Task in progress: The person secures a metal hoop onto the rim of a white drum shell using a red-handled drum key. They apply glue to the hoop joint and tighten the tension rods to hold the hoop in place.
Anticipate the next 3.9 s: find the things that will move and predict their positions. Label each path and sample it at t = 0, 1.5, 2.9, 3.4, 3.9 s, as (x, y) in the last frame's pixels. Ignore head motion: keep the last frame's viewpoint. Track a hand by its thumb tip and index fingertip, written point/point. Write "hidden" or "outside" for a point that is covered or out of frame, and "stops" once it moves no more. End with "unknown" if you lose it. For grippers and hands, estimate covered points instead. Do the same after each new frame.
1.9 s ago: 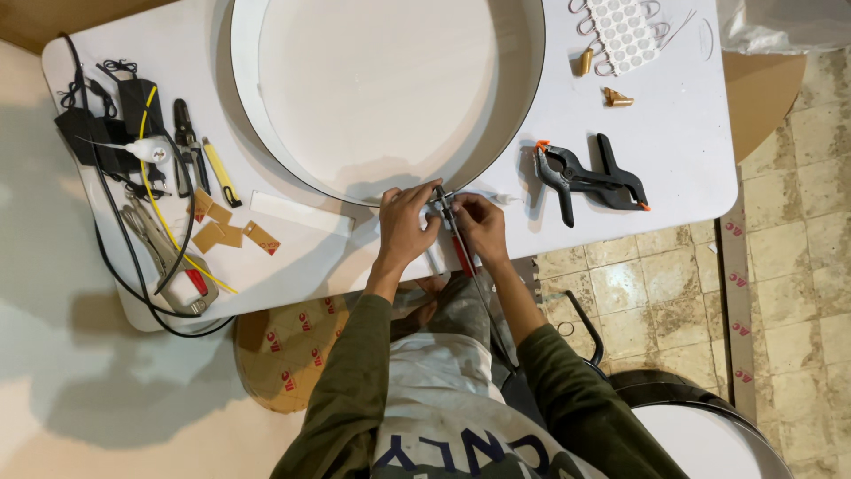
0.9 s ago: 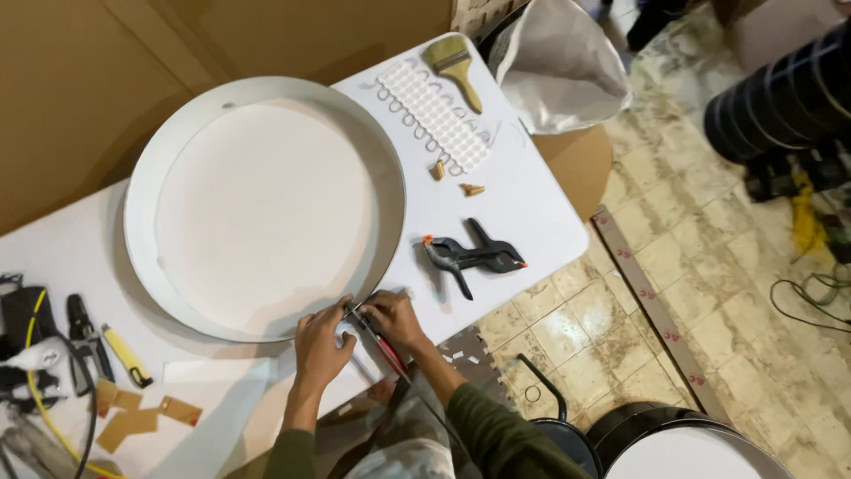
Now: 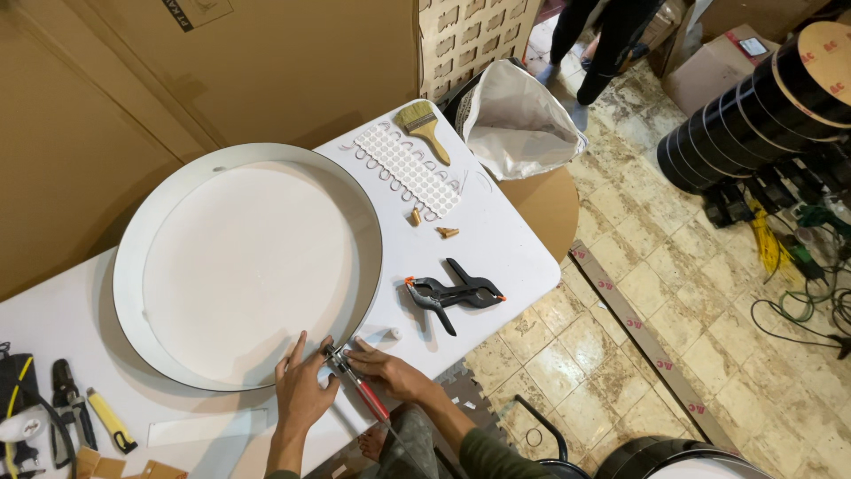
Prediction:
small white glue bottle with thin nozzle: (391, 334) (391, 334) (391, 334) (395, 340) (365, 386)
left hand: (333, 379)/(334, 348) (337, 368)/(325, 337) (330, 352)/(325, 343) stops
right hand: (362, 379)/(345, 359) (436, 370)/(429, 369) (381, 341)/(392, 315) (394, 341)/(388, 331) (364, 390)/(359, 376)

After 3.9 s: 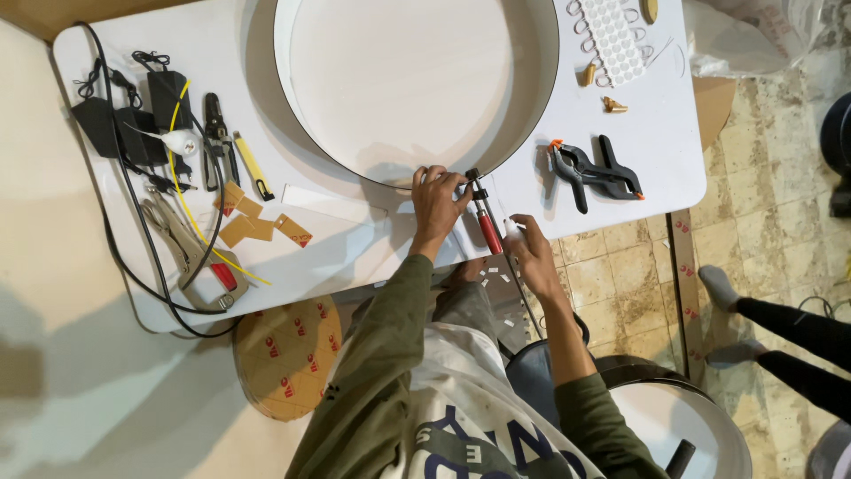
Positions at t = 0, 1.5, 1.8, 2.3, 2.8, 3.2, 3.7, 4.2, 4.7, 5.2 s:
small white glue bottle with thin nozzle: (512, 230) (510, 229) (511, 228) (509, 224) (511, 227) (512, 229) (513, 226) (517, 225) (513, 220) (530, 191)
left hand: (466, 183)/(464, 180) (467, 183)/(464, 181) (467, 185)/(464, 180) (462, 185)/(462, 180) (464, 187)/(462, 178) (469, 189)/(462, 179) (465, 184)/(463, 179) (463, 195)/(462, 180) (436, 212)/(428, 224) (443, 237)/(436, 237)
right hand: (515, 234)/(507, 220) (509, 236)/(504, 219) (511, 235)/(504, 218) (511, 231)/(504, 213) (511, 236)/(503, 217) (510, 240)/(503, 220) (512, 237)/(506, 219) (515, 234)/(508, 215) (508, 233)/(506, 207) (520, 195)/(530, 183)

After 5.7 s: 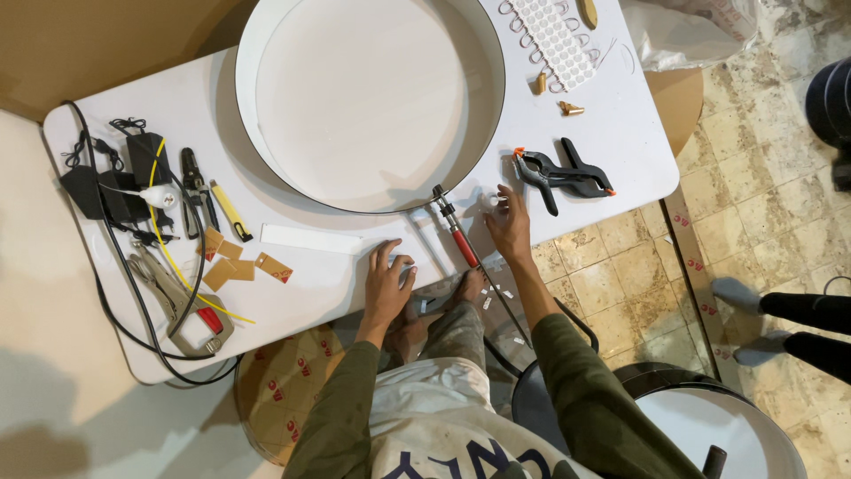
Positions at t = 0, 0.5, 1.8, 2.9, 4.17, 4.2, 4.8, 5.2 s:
small white glue bottle with thin nozzle: (488, 202) (488, 202) (488, 202) (488, 202) (500, 193) (500, 196) (461, 246) (455, 263)
left hand: (414, 269)/(410, 265) (414, 268)/(409, 266) (415, 269)/(413, 269) (413, 223)/(407, 216) (434, 199)/(428, 194) stops
right hand: (486, 216)/(499, 186) (518, 241)/(523, 226) (500, 248)/(496, 246) (488, 212)/(505, 196) (489, 203)/(489, 197) (490, 204)/(489, 198) (462, 252)/(453, 255) (457, 270)/(448, 271)

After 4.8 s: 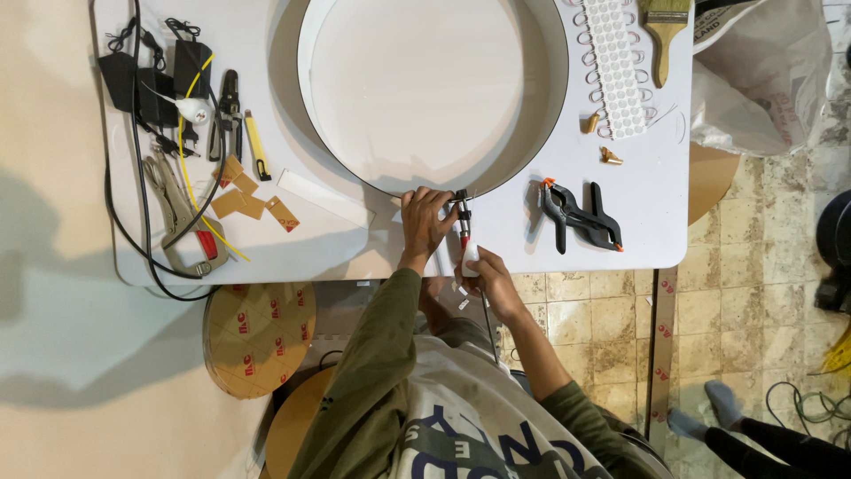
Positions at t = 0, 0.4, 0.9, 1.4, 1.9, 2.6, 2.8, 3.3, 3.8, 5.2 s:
small white glue bottle with thin nozzle: (471, 259) (460, 272) (459, 265) (459, 265) (456, 259) stops
right hand: (468, 263)/(459, 263) (458, 277)/(448, 275) (456, 268)/(447, 270) (457, 267)/(447, 268) (453, 264)/(444, 263) stops

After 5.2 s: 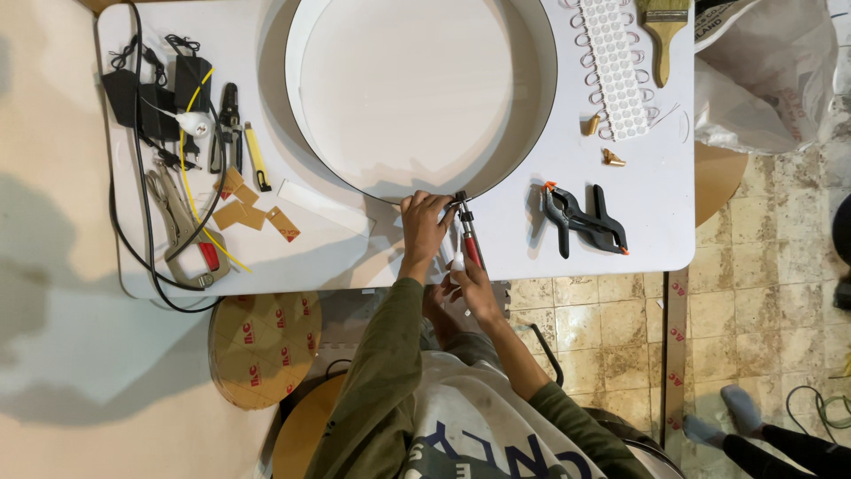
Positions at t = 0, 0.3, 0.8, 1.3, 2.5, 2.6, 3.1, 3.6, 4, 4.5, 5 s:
small white glue bottle with thin nozzle: (457, 265) (456, 264) (456, 266) (456, 266) (458, 261) (459, 261) (459, 261) (474, 252) (489, 252) (486, 246) (483, 245)
right hand: (453, 271)/(446, 269) (451, 270)/(444, 269) (451, 273)/(444, 273) (452, 271)/(444, 271) (454, 265)/(446, 266) (455, 266)/(446, 267) (455, 266)/(445, 269) (472, 260)/(464, 267) (491, 260)/(484, 271) (488, 254)/(482, 267) (487, 252)/(481, 268)

